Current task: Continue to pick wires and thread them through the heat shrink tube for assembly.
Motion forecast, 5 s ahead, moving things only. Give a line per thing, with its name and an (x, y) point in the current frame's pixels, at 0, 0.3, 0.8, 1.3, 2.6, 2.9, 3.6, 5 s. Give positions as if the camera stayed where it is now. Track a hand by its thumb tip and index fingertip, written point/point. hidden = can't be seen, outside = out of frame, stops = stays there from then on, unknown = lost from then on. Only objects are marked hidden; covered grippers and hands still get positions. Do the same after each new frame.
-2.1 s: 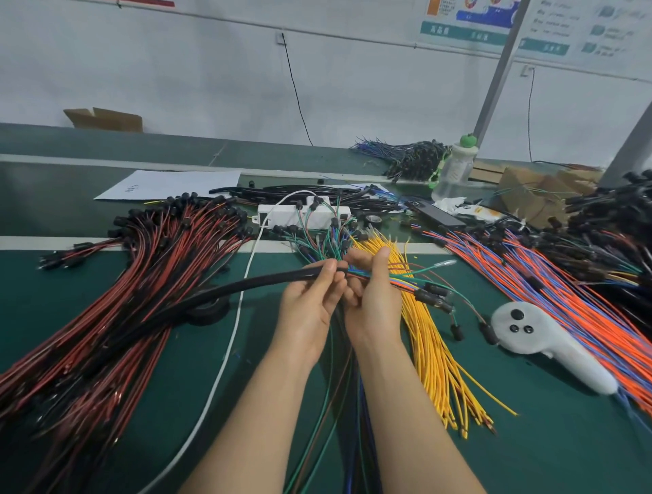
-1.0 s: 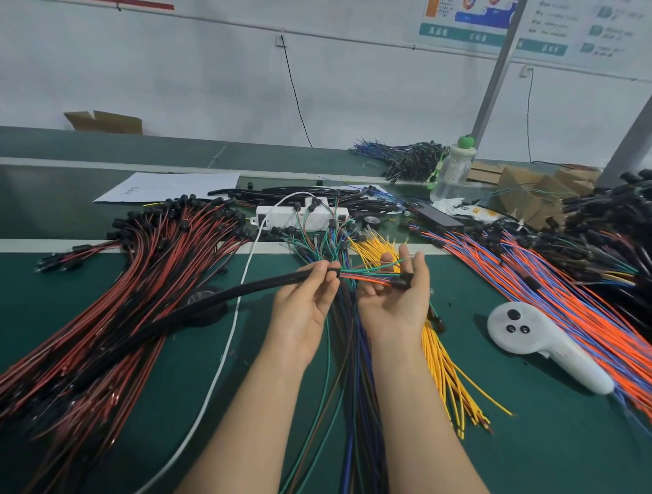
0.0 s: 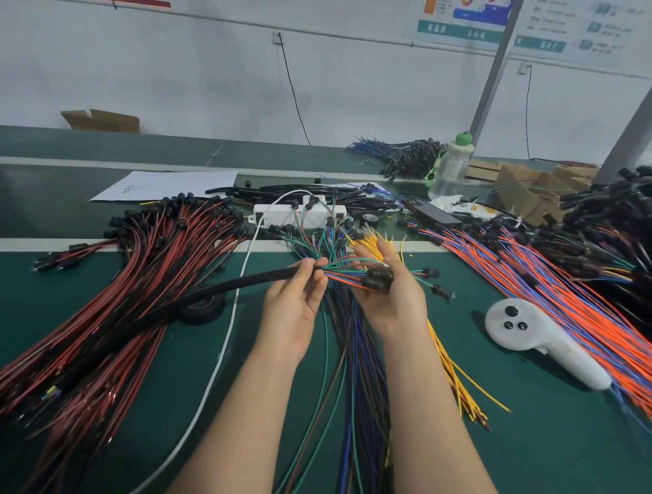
black sleeved wire harness: (236, 283) (232, 280) (233, 280) (233, 277) (240, 290) (259, 286) (251, 277) (441, 17)
left hand: (310, 261)/(317, 260) (307, 257)/(311, 256) (319, 261)/(325, 259) (328, 260)/(336, 258) (283, 247)/(303, 264) (324, 257)/(335, 261) (328, 263)/(345, 268) (436, 2)/(422, 37)
right hand: (380, 250)/(372, 236) (371, 251)/(367, 241) (393, 248)/(367, 252) (386, 257)/(367, 268) (428, 255)/(395, 245) (435, 261)/(411, 269) (402, 257)/(396, 269) (502, 103)/(444, 116)

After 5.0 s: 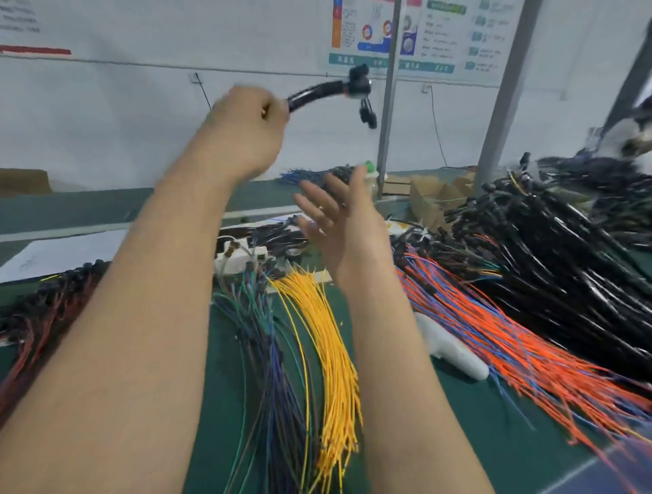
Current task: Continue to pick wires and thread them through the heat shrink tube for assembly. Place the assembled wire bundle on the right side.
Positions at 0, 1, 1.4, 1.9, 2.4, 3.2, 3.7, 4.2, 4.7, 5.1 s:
pile of orange and blue wires: (489, 336) (489, 336) (510, 340) (498, 350) (513, 363) (478, 379) (465, 361) (424, 347) (402, 356) (402, 356)
white VR controller: (448, 346) (448, 346) (448, 346) (448, 346) (448, 346) (448, 346) (395, 367) (426, 291) (420, 274) (418, 289)
white charging cable: (140, 427) (140, 427) (140, 427) (140, 427) (140, 427) (140, 427) (140, 427) (140, 427) (140, 427) (134, 349)
left hand: (280, 96)/(281, 118) (452, 250)/(453, 257) (427, 291)/(424, 293) (407, 290)/(408, 304) (389, 287)/(382, 285) (371, 290)/(372, 298) (379, 270)/(380, 273) (374, 265)/(361, 264) (337, 268)/(327, 267) (108, 332)/(108, 322)
right hand: (353, 167)/(317, 175) (497, 266)/(483, 271) (429, 294)/(465, 284) (419, 312)/(428, 299) (439, 289)/(437, 288) (397, 305)/(388, 298) (379, 375)/(398, 357) (410, 285)/(431, 288) (401, 274)/(429, 266) (156, 337)/(159, 328)

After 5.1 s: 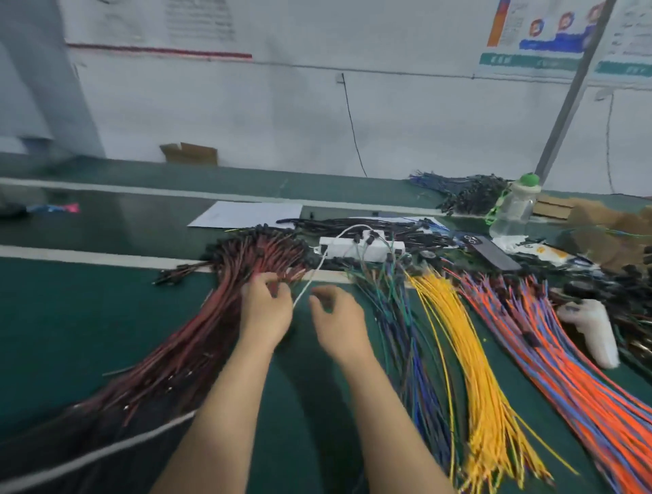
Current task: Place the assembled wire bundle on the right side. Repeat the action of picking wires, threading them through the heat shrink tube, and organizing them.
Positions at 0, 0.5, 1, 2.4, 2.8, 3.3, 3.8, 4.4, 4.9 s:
white charging cable: (295, 303) (287, 266) (225, 311) (224, 343) stops
bunch of multicolored wires: hidden hidden (231, 180) (340, 359) (357, 364) (361, 368) (360, 368) stops
left hand: (277, 283)/(275, 276) (239, 290)/(235, 279) (234, 177)/(243, 182) (359, 309)/(369, 310) (378, 315)/(389, 325) (382, 321)/(390, 328) (377, 321)/(381, 329) (377, 312)/(386, 325) (381, 321)/(389, 333)
right hand: (311, 298)/(311, 291) (261, 285)/(251, 282) (313, 268)/(304, 266) (375, 307)/(373, 312) (389, 307)/(390, 314) (393, 307)/(392, 311) (390, 305)/(391, 315) (385, 305)/(388, 312) (391, 309)/(405, 309)

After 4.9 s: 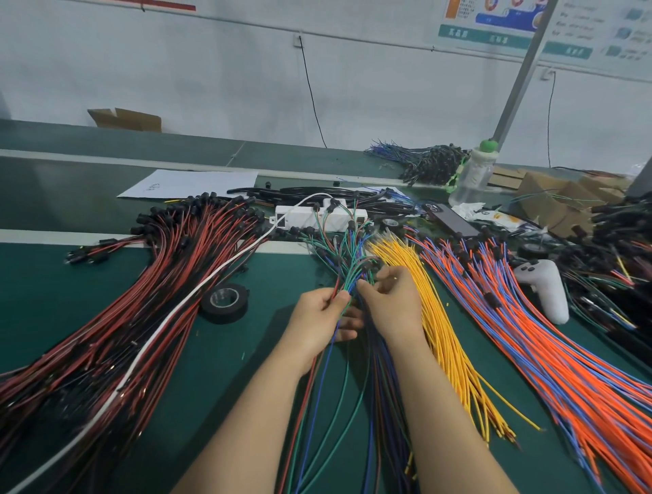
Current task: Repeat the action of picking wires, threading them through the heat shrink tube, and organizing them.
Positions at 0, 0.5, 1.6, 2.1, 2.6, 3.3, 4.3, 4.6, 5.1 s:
bunch of multicolored wires: (322, 346) (318, 346) (308, 339) (311, 342) (315, 315) (370, 325) (381, 342) (362, 310) (324, 293)
left hand: (348, 292)/(358, 304) (345, 287)/(350, 302) (314, 260)/(326, 278) (316, 278)/(330, 284) (304, 236)/(316, 245) (384, 255)/(399, 261) (392, 285)/(402, 287) (354, 228)/(367, 232) (338, 165)/(344, 193)
right hand: (359, 278)/(374, 278) (357, 273)/(358, 281) (378, 267)/(375, 274) (416, 283)/(413, 282) (369, 281)/(359, 279) (450, 270)/(443, 263) (421, 278)/(417, 282) (376, 263)/(373, 271) (324, 222)/(297, 255)

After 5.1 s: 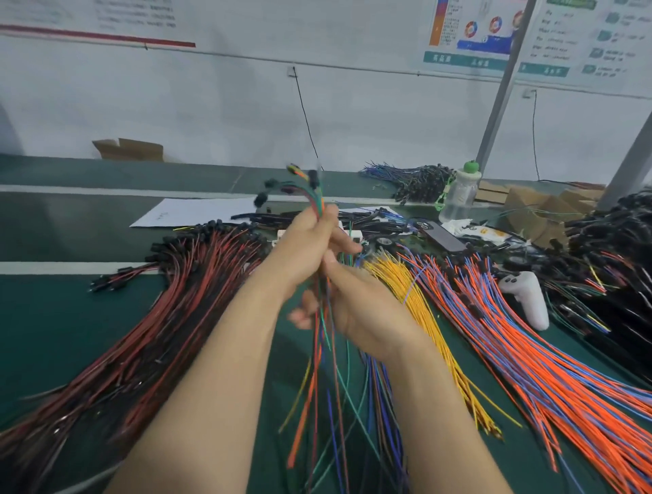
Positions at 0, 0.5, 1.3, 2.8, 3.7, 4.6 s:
bunch of multicolored wires: (324, 311) (397, 261) (440, 267) (456, 283) (458, 282) (470, 238)
left hand: (332, 200)/(338, 224) (367, 265)/(370, 298) (331, 288)/(345, 287) (349, 281)/(361, 278) (298, 247)/(335, 247) (381, 223)/(382, 216)
right hand: (321, 250)/(300, 279) (469, 191)/(453, 215) (394, 236)/(380, 258) (414, 252)/(404, 261) (413, 252)/(396, 263) (445, 219)/(428, 217)

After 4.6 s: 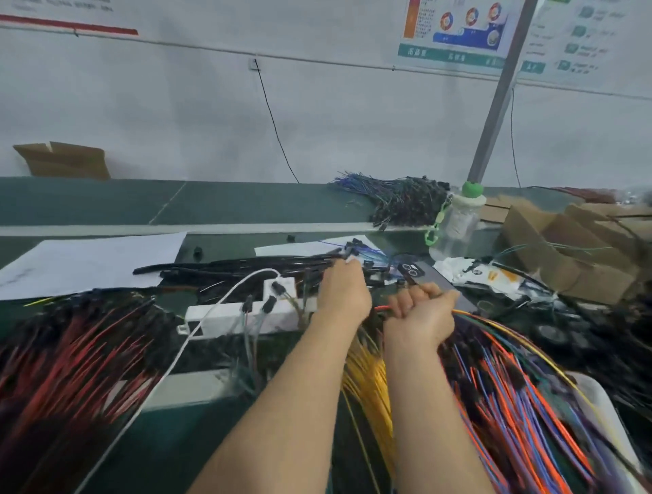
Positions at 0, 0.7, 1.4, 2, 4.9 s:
bunch of multicolored wires: (494, 326) (505, 327) outside outside hidden
black heat shrink tube: (295, 267) (365, 203) (231, 479) outside outside
left hand: (353, 286)/(354, 271) (358, 209)/(360, 193) outside outside outside
right hand: (450, 286)/(425, 288) (458, 288)/(433, 285) (460, 450)/(459, 491) outside unknown

